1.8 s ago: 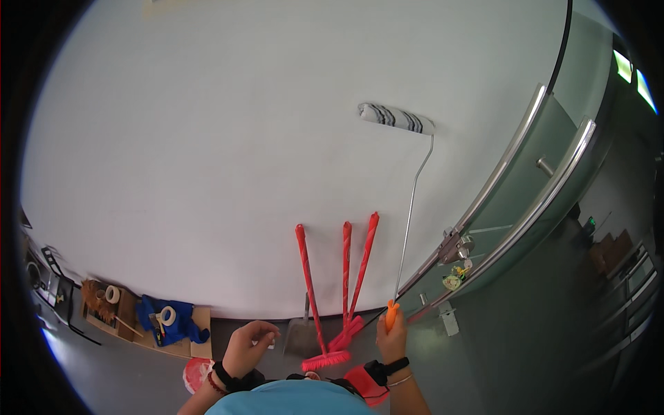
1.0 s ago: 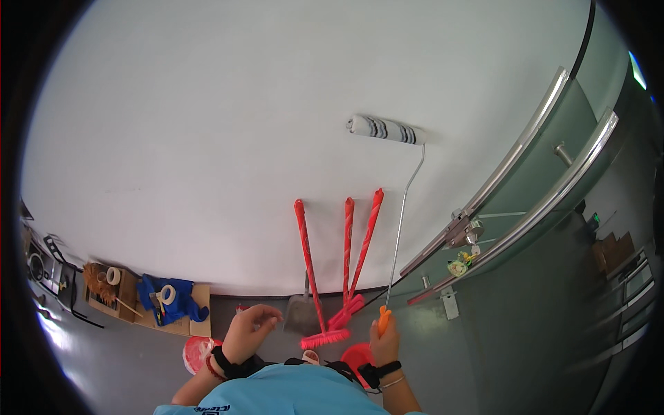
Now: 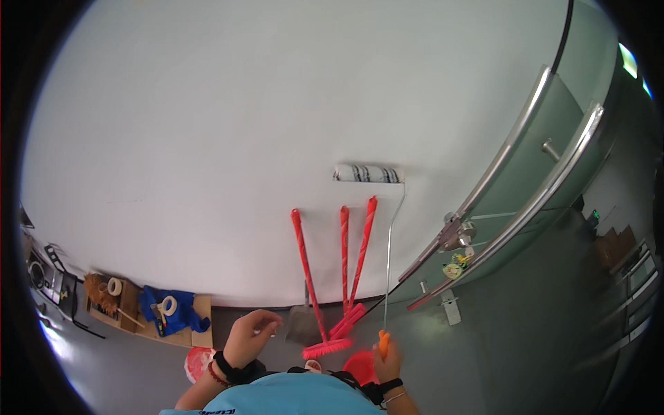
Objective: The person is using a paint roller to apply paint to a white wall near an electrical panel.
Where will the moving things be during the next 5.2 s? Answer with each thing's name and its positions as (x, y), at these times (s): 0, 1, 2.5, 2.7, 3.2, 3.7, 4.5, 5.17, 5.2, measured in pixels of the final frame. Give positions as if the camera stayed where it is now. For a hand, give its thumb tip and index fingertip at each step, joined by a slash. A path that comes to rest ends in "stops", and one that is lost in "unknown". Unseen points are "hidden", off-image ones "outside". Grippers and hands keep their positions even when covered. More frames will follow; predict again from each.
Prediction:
long paint roller with orange handle: (390, 241) (454, 131) hidden hidden hidden (493, 6) (422, 181) (355, 180) (357, 181)
left hand: (274, 325)/(278, 320) (271, 324)/(273, 320) (269, 288)/(269, 282) (268, 287)/(268, 281) (268, 286)/(269, 280) (262, 287)/(264, 280) (205, 284)/(210, 281) (201, 246)/(204, 239) (198, 246)/(200, 240)
right hand: (375, 345)/(382, 336) (407, 258)/(412, 253) outside outside outside (448, 91)/(452, 97) (383, 286)/(393, 273) (341, 307)/(352, 297) (341, 307)/(352, 296)

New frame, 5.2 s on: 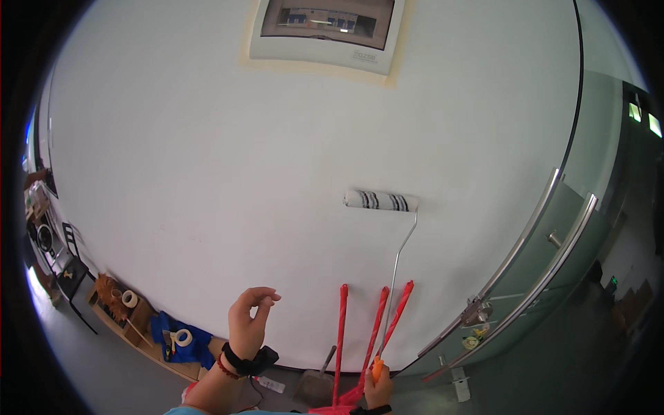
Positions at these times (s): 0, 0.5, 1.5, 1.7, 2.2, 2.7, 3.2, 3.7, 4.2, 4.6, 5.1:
long paint roller with orange handle: (396, 267) (423, 216) (393, 296) (397, 291) (452, 177) (475, 50) outside outside (417, 66) (408, 47) outside
left hand: (268, 298)/(271, 294) (224, 287)/(227, 282) (226, 285)/(230, 281) (230, 287)/(234, 283) (222, 288)/(226, 285) (215, 287)/(219, 284) (201, 289)/(203, 284) (197, 296)/(201, 291) (212, 298)/(215, 295) (213, 299)/(217, 296) (206, 294)/(210, 290)
right hand: (368, 371)/(379, 363) (373, 335)/(383, 330) (358, 386)/(367, 383) (359, 382)/(370, 374) (400, 306)/(409, 300) (463, 151)/(466, 157) (467, 6)/(472, 18) (455, 0)/(460, 13) (402, 195)/(409, 179) (396, 192)/(429, 144) outside

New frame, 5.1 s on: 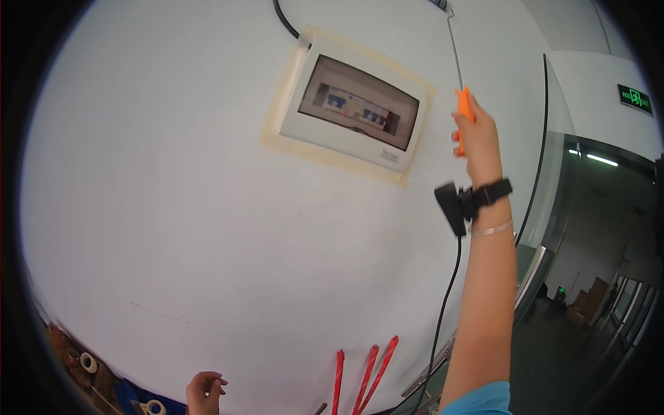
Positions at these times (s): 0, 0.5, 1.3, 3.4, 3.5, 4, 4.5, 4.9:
long paint roller with orange handle: (456, 60) (461, 20) (473, 104) (456, 19) (453, 13) (444, 10) (424, 85) (414, 158)
left hand: (218, 382)/(219, 376) (203, 376)/(204, 370) (242, 395)/(243, 391) (220, 378)/(222, 374) (219, 376)/(221, 371) (224, 382)/(226, 379) (217, 396)/(220, 394) (211, 397)/(215, 394)
right hand: (458, 114)/(463, 93) (457, 51)/(455, 43) (471, 181)/(481, 154) (452, 57)/(457, 45) (451, 48)/(454, 38) (444, 47)/(447, 35) (414, 177)/(435, 140) (391, 291)/(421, 249)

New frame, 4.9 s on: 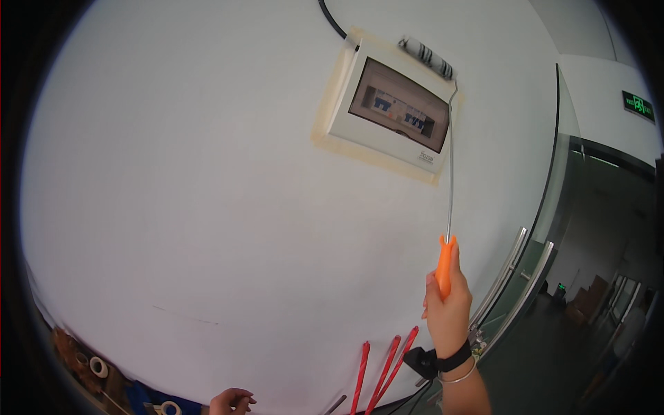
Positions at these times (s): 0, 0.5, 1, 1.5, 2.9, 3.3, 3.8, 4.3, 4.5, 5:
long paint roller with orange handle: (451, 161) (439, 165) (425, 69) (439, 6) (436, 77) (422, 154) (402, 135) (402, 35) outside outside
left hand: (246, 399)/(249, 395) (235, 398)/(239, 395) (221, 399)/(224, 395) (219, 388)/(220, 383) (243, 384)/(245, 380) (243, 386)/(246, 382) (237, 389)/(240, 386) (222, 384)/(226, 381) (219, 385)/(221, 381) (212, 376)/(214, 372)
right hand: (430, 280)/(456, 242) (419, 301)/(446, 265) (414, 172)/(434, 136) (431, 42)/(435, 32) (425, 185)/(447, 149) (400, 297)/(427, 260) (391, 294)/(414, 251) (396, 140)/(418, 99) (402, 61)/(413, 44) outside

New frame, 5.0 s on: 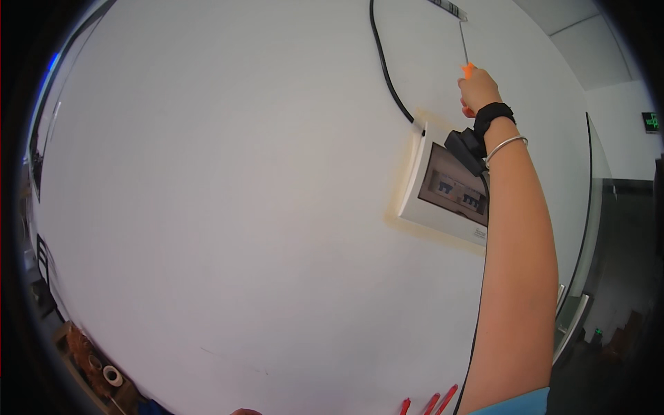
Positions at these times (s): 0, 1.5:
long paint roller with orange handle: (464, 47) (458, 249)
left hand: outside/(257, 414) outside
right hand: (459, 80)/(462, 73) (438, 339)/(462, 307)

